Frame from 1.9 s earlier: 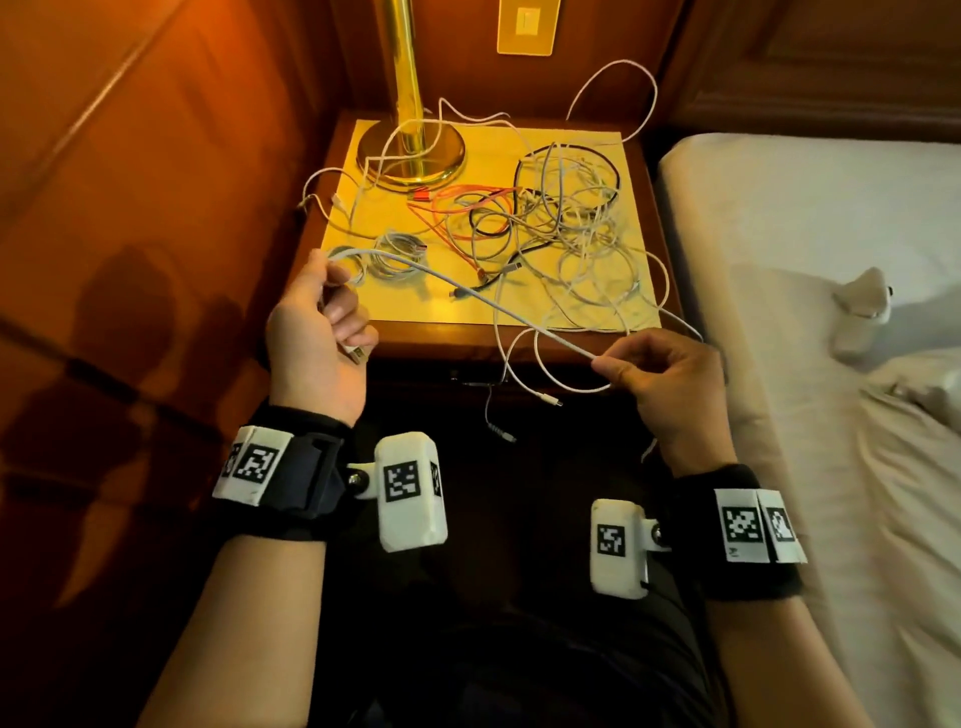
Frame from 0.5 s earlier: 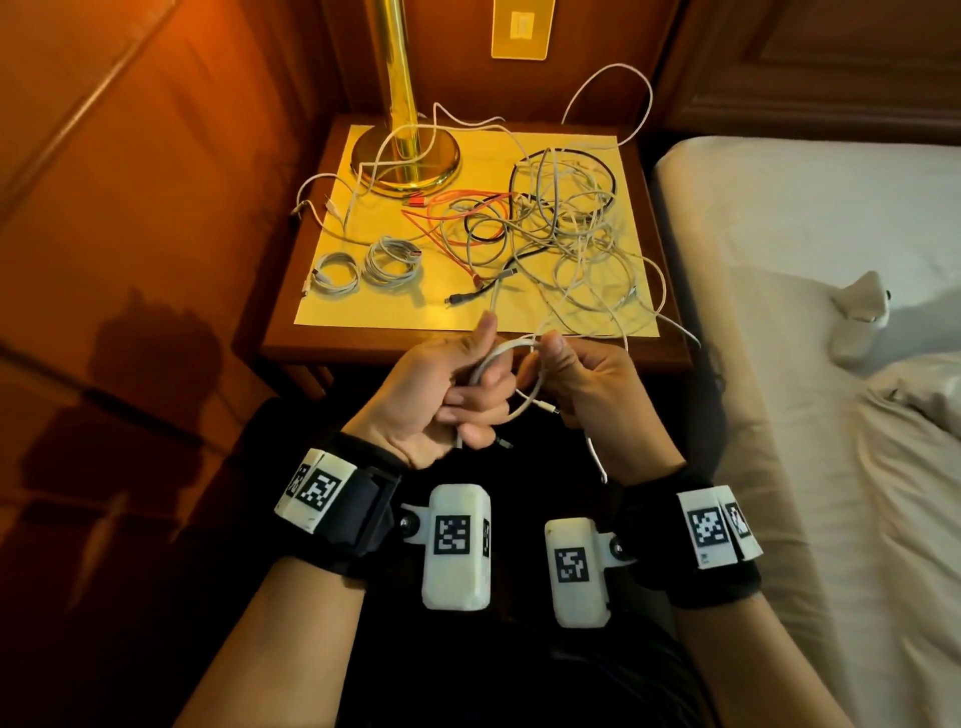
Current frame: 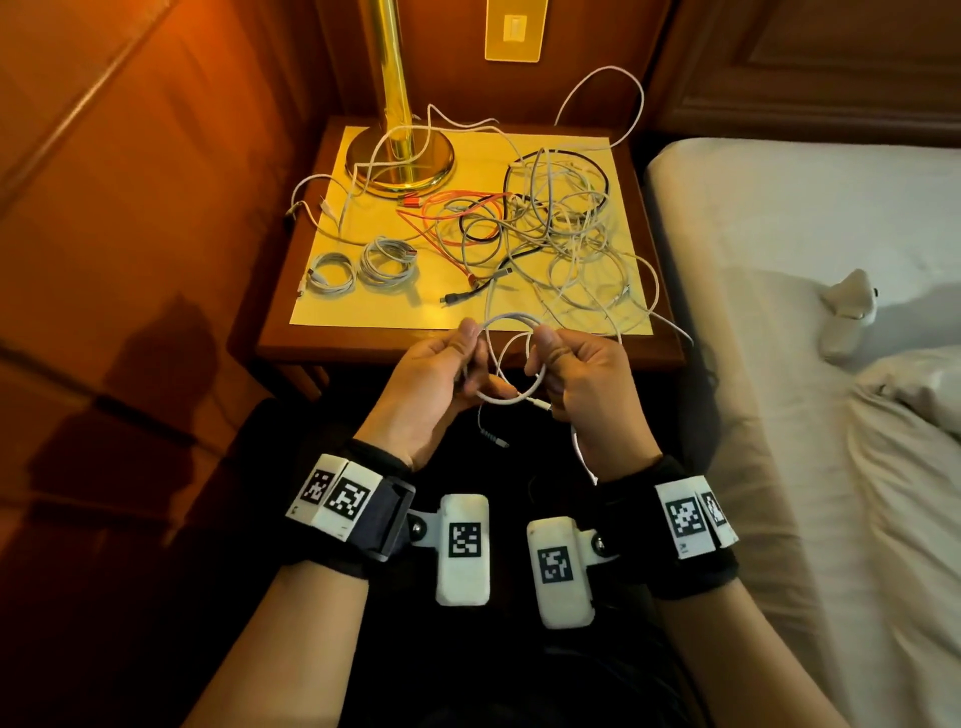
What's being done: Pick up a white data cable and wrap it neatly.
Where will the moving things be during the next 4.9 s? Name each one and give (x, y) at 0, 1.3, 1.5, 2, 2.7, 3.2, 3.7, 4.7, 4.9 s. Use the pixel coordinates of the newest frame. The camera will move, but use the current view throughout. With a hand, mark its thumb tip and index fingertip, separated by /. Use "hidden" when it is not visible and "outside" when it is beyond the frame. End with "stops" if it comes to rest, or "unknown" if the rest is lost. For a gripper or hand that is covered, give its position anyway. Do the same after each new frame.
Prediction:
white data cable: (512, 357) (508, 384) (507, 379) (491, 365) (394, 326) (427, 332) (478, 351) (508, 400) (491, 396)
left hand: (468, 320)/(484, 359) (495, 328)/(505, 369) (491, 324)/(489, 369) (477, 307)/(462, 359) (329, 302)/(354, 346) (387, 309)/(387, 356) (444, 321)/(457, 368) (494, 346)/(489, 403) (459, 334)/(466, 394)
right hand: (542, 322)/(534, 370) (502, 331)/(528, 343) (513, 320)/(533, 334) (498, 342)/(504, 368) (557, 370)/(560, 382) (526, 408)/(531, 420) (491, 443)/(501, 475) (512, 373)/(518, 410) (515, 377)/(512, 396)

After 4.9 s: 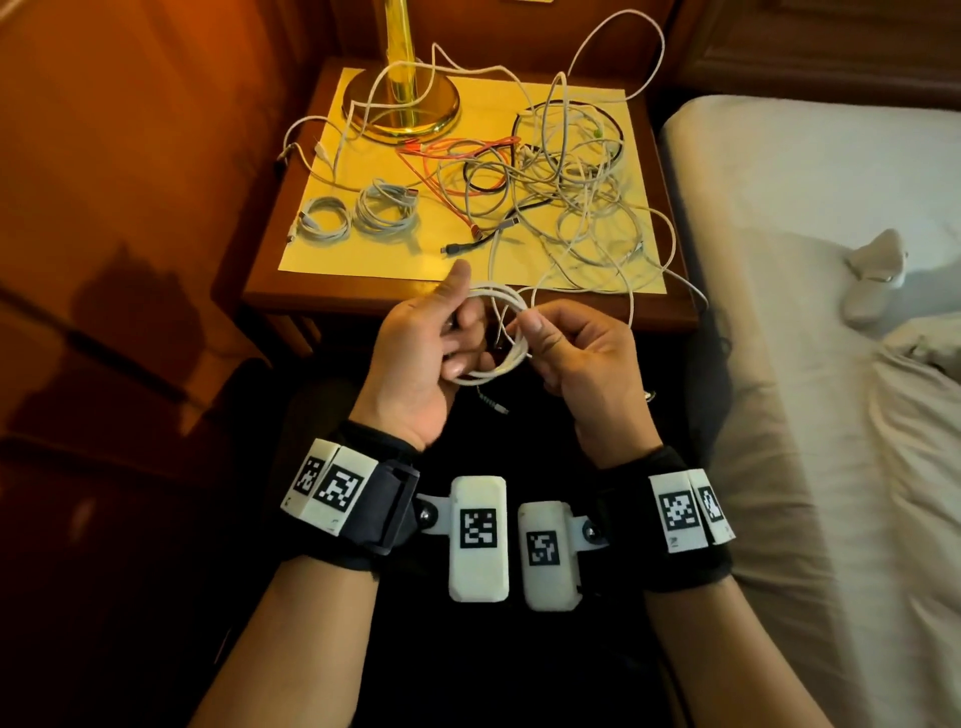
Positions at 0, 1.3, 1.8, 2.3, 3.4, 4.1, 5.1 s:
white data cable: (495, 333) (522, 346) (478, 338) (410, 285) (407, 303) (480, 318) (389, 301)
left hand: (462, 262)/(468, 325) (516, 307)/(542, 356) (455, 295)/(422, 335) (368, 241)/(350, 285) (356, 261)/(382, 295) (471, 289)/(487, 321) (332, 268)/(340, 294)
right hand: (522, 316)/(518, 337) (546, 320)/(554, 320) (542, 335)/(551, 342) (545, 330)/(552, 351) (564, 344)/(577, 355) (511, 330)/(511, 368) (539, 330)/(541, 341)

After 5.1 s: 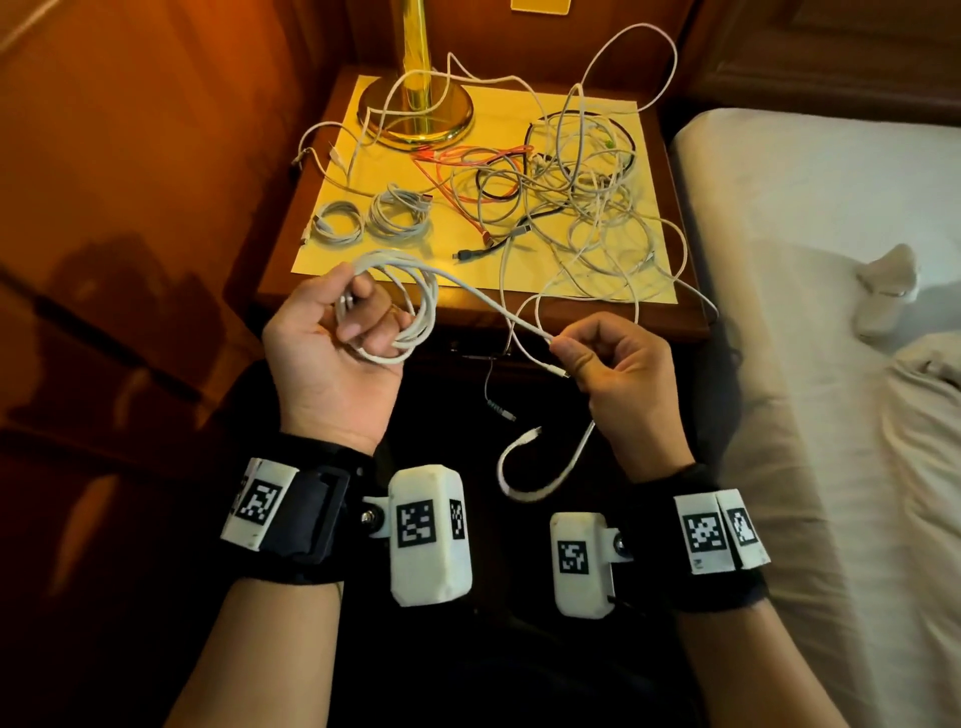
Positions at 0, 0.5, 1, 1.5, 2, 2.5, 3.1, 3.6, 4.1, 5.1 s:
white data cable: (405, 305) (464, 318) (512, 356) (431, 317) (461, 323) (508, 373) (511, 394) (531, 349) (493, 357) (499, 352)
left hand: (350, 270)/(358, 296) (449, 302)/(470, 319) (507, 327)/(525, 362) (382, 277)/(394, 305) (454, 298)/(464, 324) (517, 334)/(530, 364) (516, 316)/(518, 370) (531, 334)/(538, 327) (482, 319)/(501, 324) (479, 302)/(505, 317)
right hand: (553, 336)/(555, 348) (508, 393)/(510, 406) (534, 328)/(555, 345) (584, 357)/(576, 372) (505, 406)/(511, 412) (521, 350)/(545, 329) (518, 381)/(506, 402) (546, 335)/(525, 335) (515, 359)/(527, 353) (522, 323)/(507, 327)

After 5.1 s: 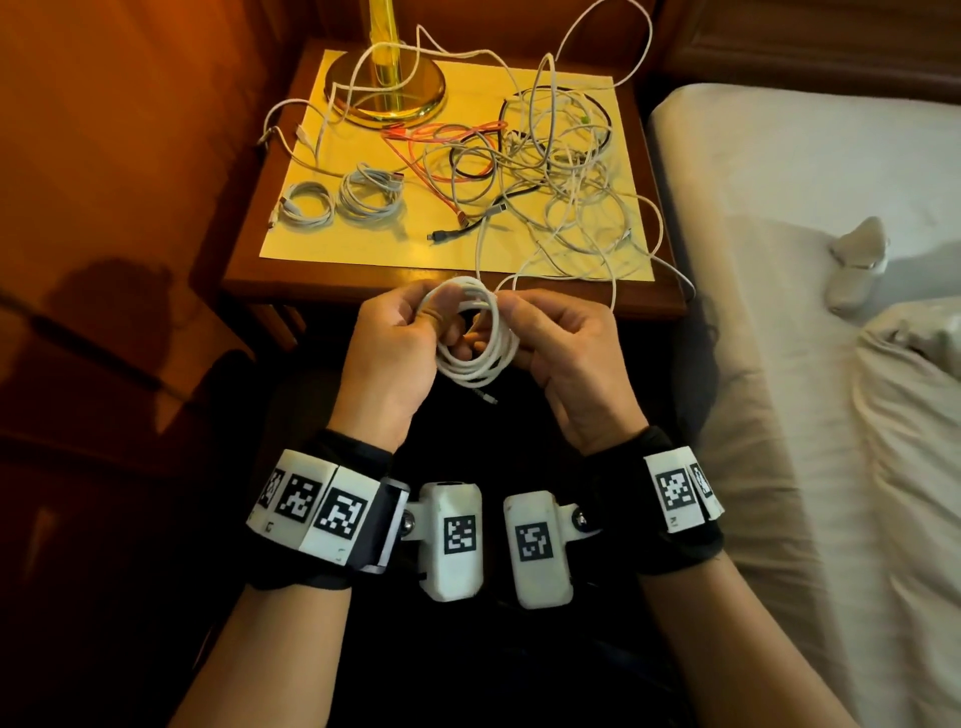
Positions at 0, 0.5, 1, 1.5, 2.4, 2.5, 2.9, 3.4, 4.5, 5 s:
white data cable: (471, 330) (481, 337) (484, 355) (444, 310) (477, 306) (484, 308) (478, 312) (467, 316) (455, 321) (465, 276)
left hand: (450, 280)/(476, 294) (464, 287)/(474, 294) (476, 319)/(477, 317) (425, 278)/(433, 267) (460, 291)/(467, 293) (463, 289)/(470, 291) (454, 287)/(466, 308) (477, 297)/(483, 350) (413, 272)/(451, 299) (314, 175)/(317, 187)
right hand: (493, 300)/(479, 305) (489, 338)/(485, 321) (509, 326)/(509, 302) (530, 322)/(529, 334) (495, 306)/(481, 312) (498, 308)/(483, 312) (505, 307)/(476, 322) (495, 299)/(470, 320) (469, 316)/(460, 319) (477, 249)/(468, 253)

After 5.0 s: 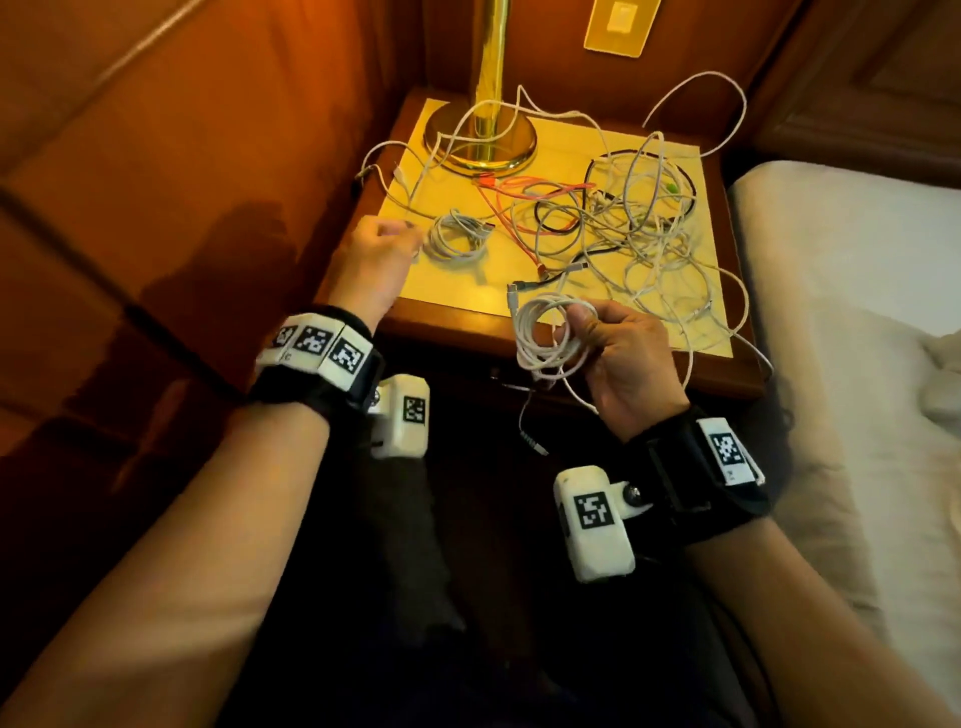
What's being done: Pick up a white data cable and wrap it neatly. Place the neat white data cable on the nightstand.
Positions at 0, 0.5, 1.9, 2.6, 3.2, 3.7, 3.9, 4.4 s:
white data cable: (553, 336) (506, 283) (461, 280) stops
white data cable: hidden hidden (631, 212) outside outside outside outside outside
left hand: (425, 225)/(421, 233) (376, 235)/(365, 230) (380, 242)/(362, 235) outside (863, 89)/(862, 12) outside outside outside
right hand: (568, 311)/(560, 314) (499, 277)/(498, 271) (633, 208)/(638, 203) outside unknown

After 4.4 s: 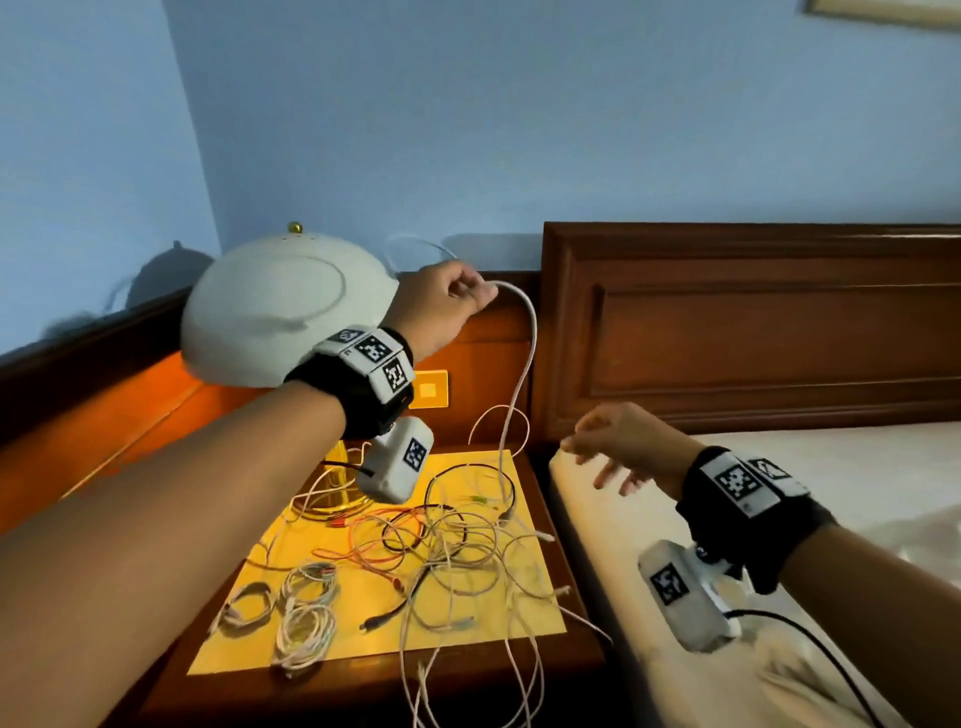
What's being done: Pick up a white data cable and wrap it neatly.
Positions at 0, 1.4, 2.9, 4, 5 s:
white data cable: (530, 338) (412, 529) outside (377, 671) outside
left hand: (493, 284)/(483, 291) (362, 415)/(378, 459) outside (258, 704)/(294, 691) outside
right hand: (561, 445)/(576, 439) (496, 628)/(512, 574) outside outside outside

